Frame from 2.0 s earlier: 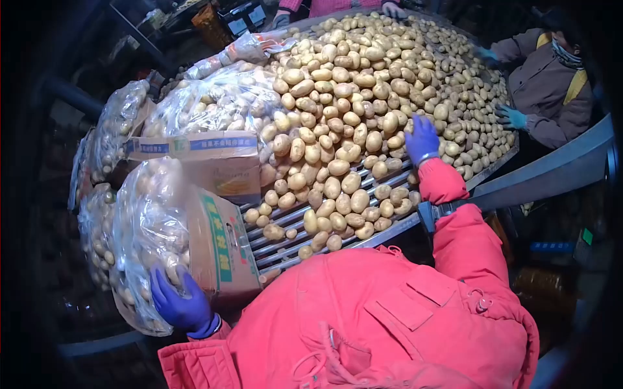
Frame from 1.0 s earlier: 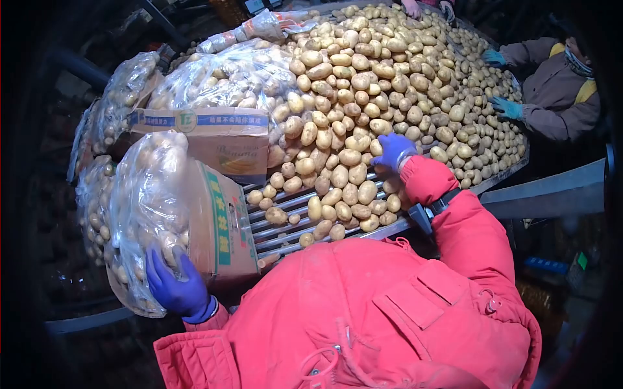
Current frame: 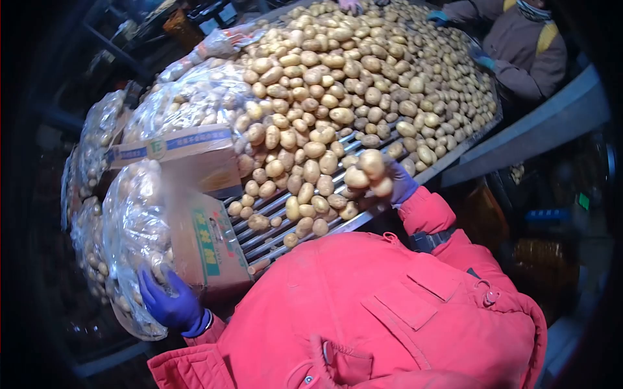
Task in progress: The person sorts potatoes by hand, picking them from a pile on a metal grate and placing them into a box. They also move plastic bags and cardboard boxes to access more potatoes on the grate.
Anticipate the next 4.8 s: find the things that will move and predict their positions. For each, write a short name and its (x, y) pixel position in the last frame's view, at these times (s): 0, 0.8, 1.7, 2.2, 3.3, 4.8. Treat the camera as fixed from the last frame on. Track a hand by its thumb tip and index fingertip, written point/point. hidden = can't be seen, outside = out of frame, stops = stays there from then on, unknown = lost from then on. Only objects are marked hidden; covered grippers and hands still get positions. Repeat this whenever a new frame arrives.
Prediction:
right hand: (374, 163)/(370, 169) (450, 192)/(435, 194) (315, 183)/(311, 162) (317, 162)/(316, 158) (485, 223)/(487, 220) (272, 166)/(263, 147)

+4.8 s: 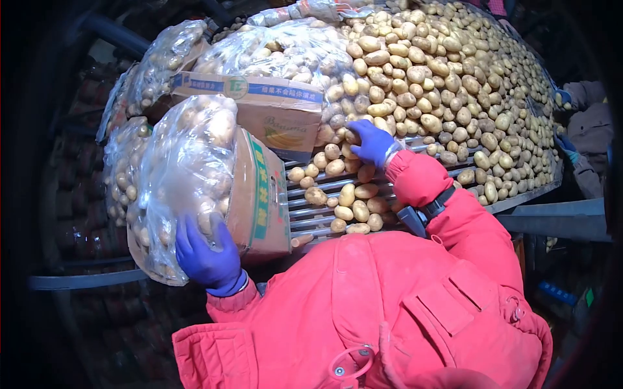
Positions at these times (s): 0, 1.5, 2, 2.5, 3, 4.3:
third handful of yellow potatoes: (351, 137) (497, 266) hidden hidden hidden hidden
right hand: (355, 147)/(350, 125) (509, 265)/(503, 258) (486, 205)/(490, 197) (450, 189)/(453, 180) (422, 211)/(423, 190) (375, 197)/(377, 189)

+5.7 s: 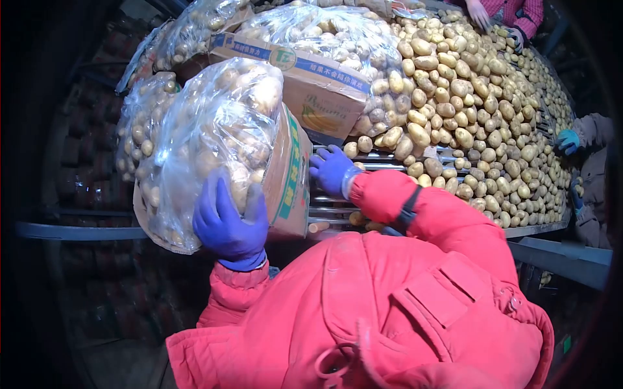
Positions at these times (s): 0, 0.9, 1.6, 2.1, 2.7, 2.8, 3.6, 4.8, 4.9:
left hand: (251, 184)/(223, 171) (245, 186)/(220, 174) (242, 187)/(221, 173) (241, 186)/(221, 172) (240, 186)/(220, 171) (240, 186)/(220, 172) (240, 185)/(219, 172) (236, 184)/(216, 170) (234, 184)/(215, 171)
right hand: (325, 178)/(318, 169) (458, 170)/(461, 164) (426, 176)/(434, 161) (459, 140)/(469, 128) (453, 162)/(459, 143) (451, 163)/(457, 144) (421, 170)/(418, 147) (495, 274)/(487, 269) (497, 256)/(487, 251)

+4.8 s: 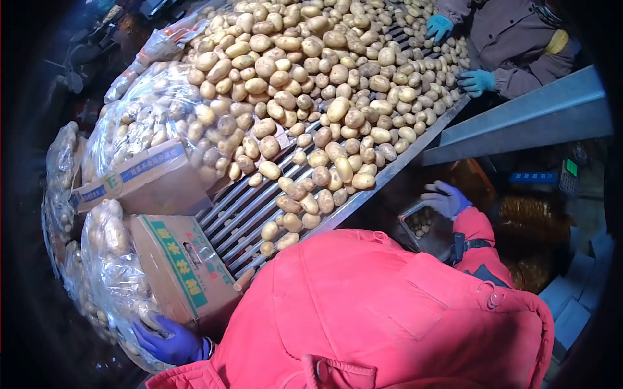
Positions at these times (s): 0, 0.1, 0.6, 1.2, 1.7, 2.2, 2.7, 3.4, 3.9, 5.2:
left hand: (149, 315)/(132, 316) (148, 315)/(132, 316) (149, 316)/(132, 316) (150, 314)/(132, 316) (151, 315)/(132, 316) (153, 327)/(131, 341) outside unknown
right hand: (439, 187)/(429, 187) (419, 180)/(407, 181) (361, 161)/(360, 142) (335, 181)/(325, 169) (334, 177)/(322, 165) (334, 175)/(324, 164) (366, 143)/(360, 131) (364, 144)/(360, 129) (359, 137)/(356, 123) (362, 110)/(361, 95)

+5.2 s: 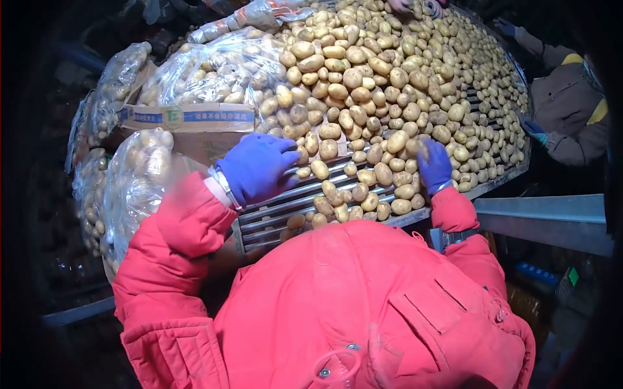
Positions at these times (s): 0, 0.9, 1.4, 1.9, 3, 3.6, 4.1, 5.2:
left hand: (290, 181)/(294, 160) (285, 181)/(279, 168) (279, 175)/(275, 160) (283, 181)/(281, 163) (284, 187)/(283, 167) stops
right hand: (419, 152)/(424, 139) (359, 134)/(362, 128) (326, 118)/(328, 114) (328, 119)/(331, 115) (335, 122)/(337, 120) stops

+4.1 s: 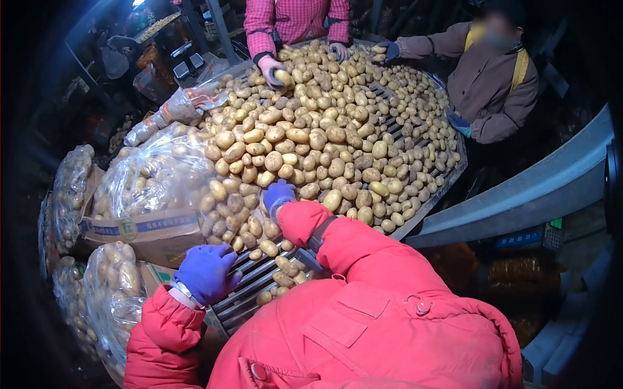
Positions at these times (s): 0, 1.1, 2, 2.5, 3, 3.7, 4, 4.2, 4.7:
handful of small pale potatoes: hidden hidden (306, 216) (368, 230) (419, 295) hidden hidden hidden hidden
large oval yellow potato: (332, 200) (332, 200) (332, 200) (332, 200) (332, 200) (332, 200) (332, 200) (333, 200) (347, 174)
right hand: (270, 201)/(271, 196) (269, 201)/(272, 197) (310, 220)/(303, 207) (366, 212)/(356, 212) (419, 295)/(414, 287) (421, 284)/(417, 284) (364, 236)/(370, 218) (324, 213)/(344, 189) (335, 188)/(351, 163)

